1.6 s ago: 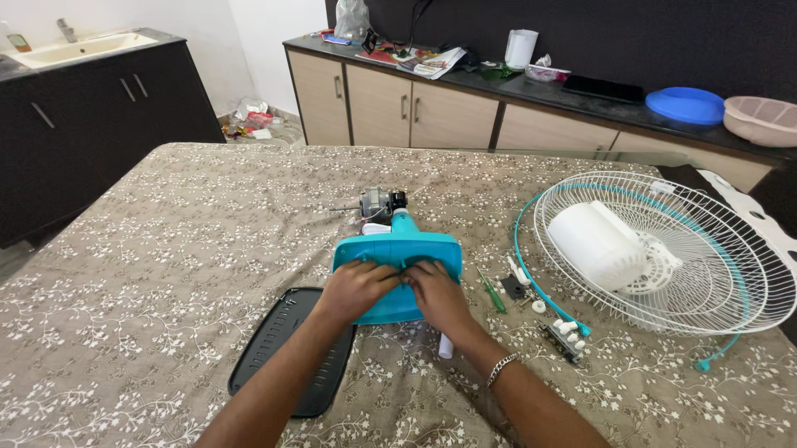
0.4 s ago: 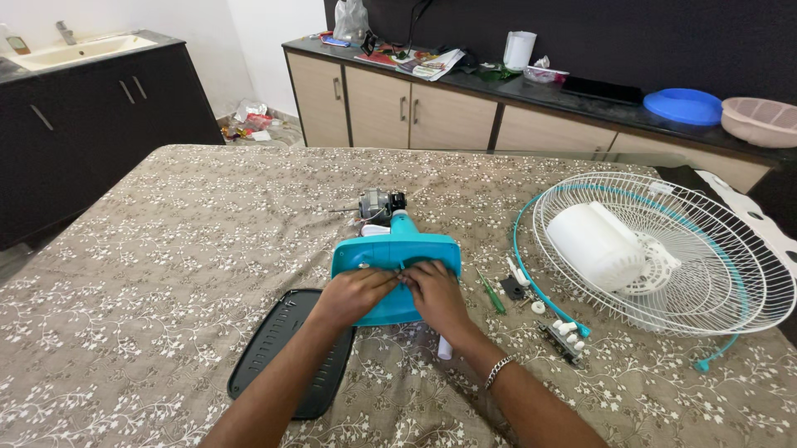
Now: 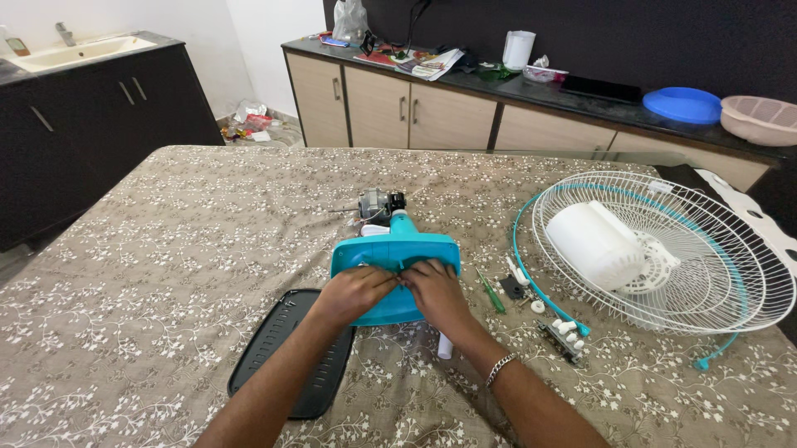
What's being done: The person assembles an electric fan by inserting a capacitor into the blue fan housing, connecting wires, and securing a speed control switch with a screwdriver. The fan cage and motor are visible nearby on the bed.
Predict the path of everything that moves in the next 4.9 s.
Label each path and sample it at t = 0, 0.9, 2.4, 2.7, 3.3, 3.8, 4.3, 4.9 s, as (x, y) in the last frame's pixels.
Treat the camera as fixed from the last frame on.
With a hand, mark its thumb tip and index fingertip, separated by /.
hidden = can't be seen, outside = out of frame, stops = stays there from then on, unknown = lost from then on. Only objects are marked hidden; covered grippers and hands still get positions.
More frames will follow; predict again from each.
left hand: (383, 291)/(393, 280) (391, 282)/(388, 281) (384, 289)/(388, 282) (394, 278)/(392, 279) (378, 287)/(388, 272) (395, 281)/(392, 278) (383, 288)/(385, 275) (389, 283)/(389, 279)

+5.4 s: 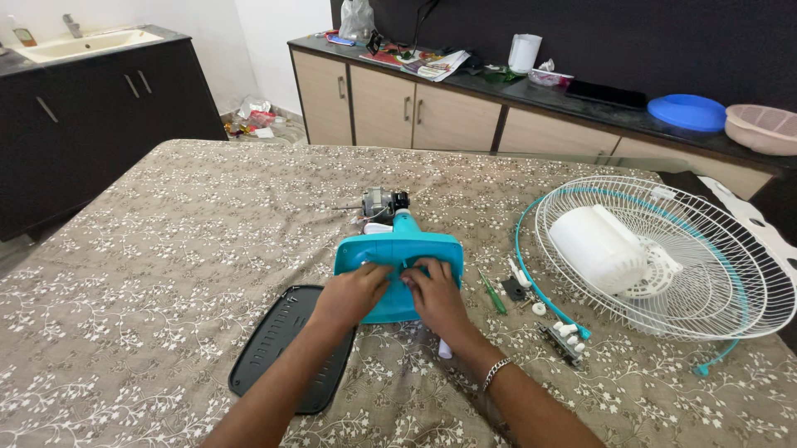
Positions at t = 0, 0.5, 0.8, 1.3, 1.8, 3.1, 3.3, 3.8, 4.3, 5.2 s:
white cylindrical capacitor with wire leads: (445, 346) (445, 346) (445, 346) (445, 346) (445, 346) (445, 346) (445, 346) (450, 343) (440, 340) (402, 327)
left hand: (384, 287)/(386, 270) (391, 285)/(391, 282) (400, 279)/(397, 284) (387, 290)/(400, 281) (391, 286)/(396, 281) (421, 293)/(423, 277) (424, 292)/(425, 279) (428, 292)/(424, 278) (421, 289)/(422, 281) (400, 285)/(407, 270)
right hand: (409, 285)/(405, 276) (411, 284)/(407, 273) (412, 286)/(405, 274) (414, 287)/(408, 277) (413, 287)/(408, 276) (465, 307)/(466, 302) (457, 316)/(456, 307) (459, 316)/(459, 310) (446, 309)/(450, 305) (407, 315)/(411, 306)

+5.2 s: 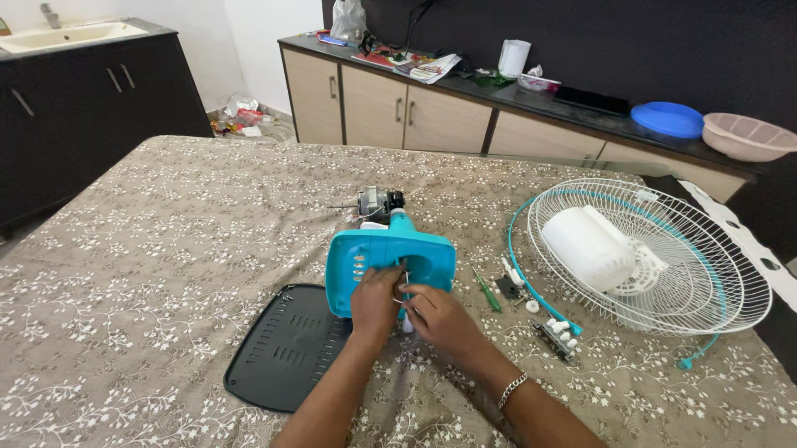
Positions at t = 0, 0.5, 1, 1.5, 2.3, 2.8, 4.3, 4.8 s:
white cylindrical capacitor with wire leads: (408, 321) (412, 305) (416, 313) (416, 313) (410, 314) (405, 313) stops
left hand: (399, 283)/(405, 267) (395, 274)/(388, 267) (398, 278)/(389, 270) (397, 280)/(401, 269) (389, 280)/(393, 275) (391, 280)/(389, 274) (378, 279)/(385, 271) (382, 278)/(387, 273)
right hand: (406, 311)/(411, 303) (409, 276)/(414, 271) (409, 281)/(408, 274) (409, 279)/(408, 274) (403, 276)/(396, 270) stops

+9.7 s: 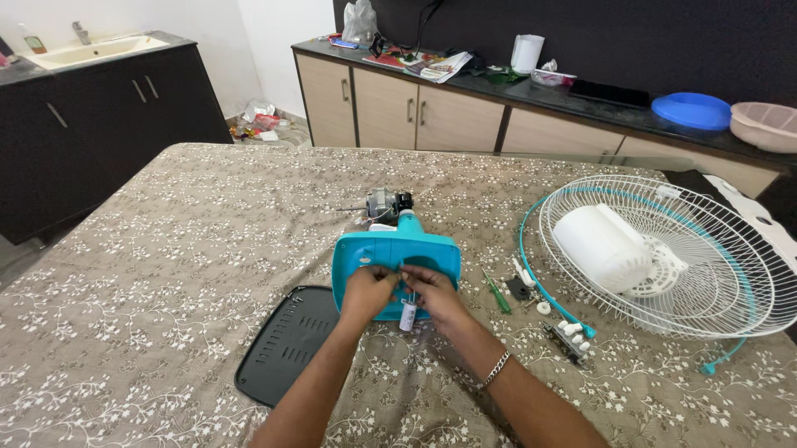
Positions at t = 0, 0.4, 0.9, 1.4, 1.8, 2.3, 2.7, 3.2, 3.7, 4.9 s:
teal plastic fan base housing: (396, 275) (396, 275) (396, 275) (396, 275) (396, 275) (396, 275) (396, 275) (396, 275) (396, 275) (416, 276)
white cylindrical capacitor with wire leads: (407, 316) (403, 314) (405, 316) (408, 317) (406, 317) (406, 316) (405, 316) (405, 317) (409, 317) (424, 324)
left hand: (397, 274)/(395, 277) (389, 285)/(396, 278) (388, 279)/(393, 275) (397, 279)/(398, 279) (394, 284)/(393, 276) (395, 274)/(396, 275) (397, 275)/(401, 287) (396, 282)/(395, 275) (397, 275)/(397, 275) (361, 276)/(356, 267)
right hand: (406, 278)/(400, 269) (411, 277)/(404, 270) (407, 278)/(402, 271) (404, 277)/(399, 270) (406, 276)/(401, 269) (407, 276)/(403, 267) (408, 274)/(402, 267) (409, 275)/(404, 269) (407, 276)/(404, 273) (458, 295)/(472, 280)

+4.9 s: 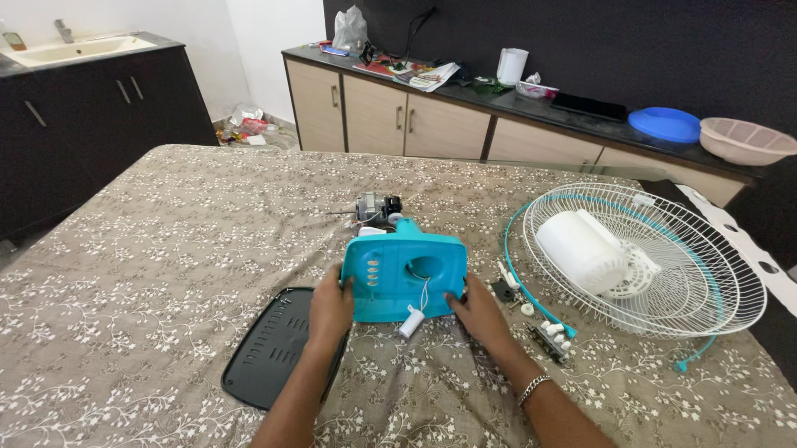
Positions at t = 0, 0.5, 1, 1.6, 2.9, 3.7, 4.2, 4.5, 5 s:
white cylindrical capacitor with wire leads: (411, 324) (416, 317) (438, 293) (425, 302) (425, 298) (426, 295) stops
left hand: (349, 277)/(344, 268) (356, 267)/(357, 266) (368, 277)/(347, 266) (421, 317)/(418, 299) (340, 316)/(339, 309) (443, 295)/(436, 286) (438, 298)/(423, 274) (432, 309)/(425, 279) (433, 302)/(433, 274)
right hand: (444, 294)/(457, 280) (410, 341)/(412, 302) (431, 306)/(436, 282) (433, 314)/(429, 291) (425, 318)/(427, 307) (448, 296)/(441, 287) (451, 292)/(449, 288) (447, 296)/(446, 291) (446, 294)/(443, 285)

